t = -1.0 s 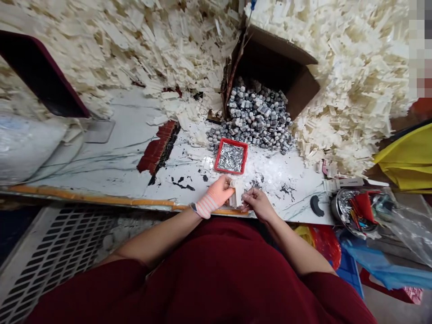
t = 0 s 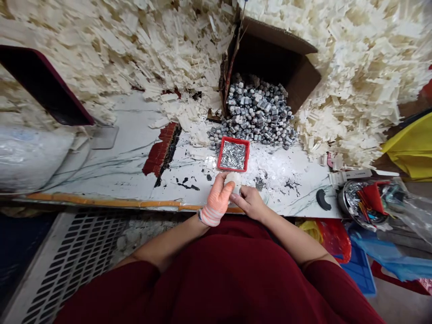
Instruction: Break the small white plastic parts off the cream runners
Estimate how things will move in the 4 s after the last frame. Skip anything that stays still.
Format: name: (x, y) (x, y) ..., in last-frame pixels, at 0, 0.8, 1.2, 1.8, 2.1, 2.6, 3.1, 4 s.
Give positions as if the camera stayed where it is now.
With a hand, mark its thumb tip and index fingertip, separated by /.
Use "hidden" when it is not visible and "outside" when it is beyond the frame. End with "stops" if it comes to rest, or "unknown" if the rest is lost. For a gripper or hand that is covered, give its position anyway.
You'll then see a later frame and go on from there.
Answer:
white ribbed plastic part: hidden hidden hidden hidden (210, 194) (239, 201) (228, 196) (218, 196)
left hand: (231, 182)/(231, 176) (230, 190)/(235, 183) (192, 167)/(190, 163) (189, 172)/(179, 168) (217, 186)/(215, 180) (243, 192)/(239, 191) (234, 187)/(228, 186) (225, 187)/(220, 186)
right hand: (229, 197)/(236, 201) (225, 206)/(233, 196) (280, 173)/(282, 169) (257, 197)/(253, 193) (255, 193)/(251, 192) (247, 185)/(247, 187) (265, 176)/(265, 175) (254, 196)/(248, 195)

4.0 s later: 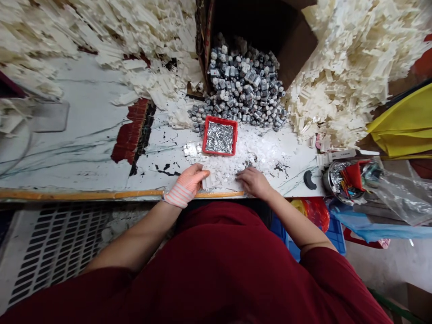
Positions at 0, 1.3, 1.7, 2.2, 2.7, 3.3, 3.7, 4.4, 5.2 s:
white ribbed plastic part: (205, 182) (226, 186) (226, 189) (222, 191) (228, 190) (228, 188) (231, 185) stops
left hand: (212, 172)/(207, 171) (227, 178)/(222, 175) (228, 179)/(220, 177) (225, 181)/(220, 179) (231, 183)/(224, 181) (232, 179)/(225, 178) (234, 179)/(227, 177) (234, 175)/(228, 174) (234, 173)/(226, 172)
right hand: (244, 180)/(237, 179) (233, 171)/(233, 173) (231, 174)/(230, 177) (233, 181)/(235, 180) (233, 177)/(234, 181) (241, 169)/(239, 171) (241, 165)/(241, 168) (238, 165)/(238, 169) (235, 162)/(236, 166)

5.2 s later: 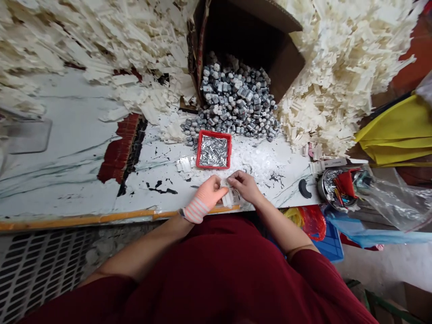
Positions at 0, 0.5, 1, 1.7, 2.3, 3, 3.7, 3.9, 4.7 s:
white ribbed plastic part: (228, 197) (224, 194) (234, 191) (230, 193) (226, 196) (227, 196) (229, 201) (227, 201) (227, 198)
cream plastic piece: hidden hidden hidden hidden hidden hidden hidden (314, 149) (300, 151)
left hand: (229, 188)/(222, 187) (230, 184)/(224, 182) (234, 181)/(227, 177) unknown
right hand: (230, 176)/(231, 180) (256, 147)/(256, 145) (234, 185)/(236, 185) (282, 167)/(280, 166) (229, 185)/(227, 183) (233, 185)/(235, 178) (300, 153)/(307, 152) (306, 157)/(311, 154) (298, 154)/(297, 155)

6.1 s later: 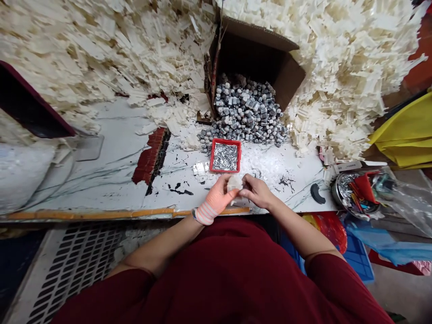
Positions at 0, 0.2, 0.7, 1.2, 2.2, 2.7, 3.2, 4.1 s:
white ribbed plastic part: (236, 191) (233, 187) (240, 196) (194, 218) hidden hidden hidden hidden
white ribbed plastic part: (199, 168) (199, 168) (199, 168) (199, 168) (217, 199) (215, 200) stops
cream plastic piece: (235, 182) (230, 180) (232, 183) (190, 222) hidden hidden hidden hidden
left hand: (239, 188)/(235, 178) (236, 186)/(232, 176) (235, 193)/(236, 181) (209, 209)/(211, 198) (223, 195)/(216, 194) unknown
right hand: (235, 192)/(243, 191) (230, 197)/(242, 196) (229, 210)/(236, 189) (224, 213)/(226, 195) (259, 190)/(256, 188) (260, 188)/(257, 186) (249, 198)/(243, 196) (261, 194)/(257, 191)

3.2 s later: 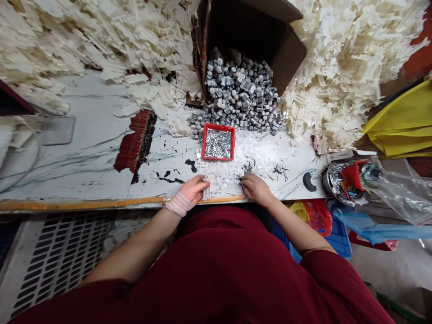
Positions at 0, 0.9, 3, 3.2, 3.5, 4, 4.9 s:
right hand: (243, 186)/(237, 184) (256, 182)/(251, 180) (261, 184)/(255, 178) (256, 186)/(249, 181) (242, 196)/(235, 188) (245, 194)/(244, 193) (225, 147)/(216, 141)

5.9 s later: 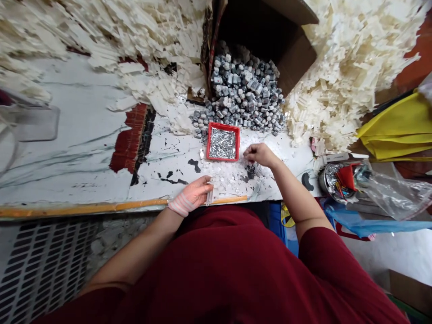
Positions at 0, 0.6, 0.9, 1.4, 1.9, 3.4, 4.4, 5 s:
white ribbed plastic part: (210, 193) (212, 193) (219, 192) (224, 196) (234, 192) (235, 194) (235, 192) (234, 204)
pinch of small metal pins: (246, 157) (254, 172) stops
left hand: (213, 186)/(213, 180) (219, 186)/(216, 179) (226, 185)/(223, 178) (232, 187)/(228, 181) (240, 185)/(234, 181) (236, 186)/(230, 183) (237, 183)/(229, 180) (236, 195)/(229, 192)
right hand: (243, 158)/(245, 156) (259, 173)/(255, 171) (260, 179)/(256, 177) (250, 181)/(246, 181) (253, 173)/(252, 173) (242, 178)/(242, 179) (238, 178)/(239, 180) (238, 190)/(240, 192)

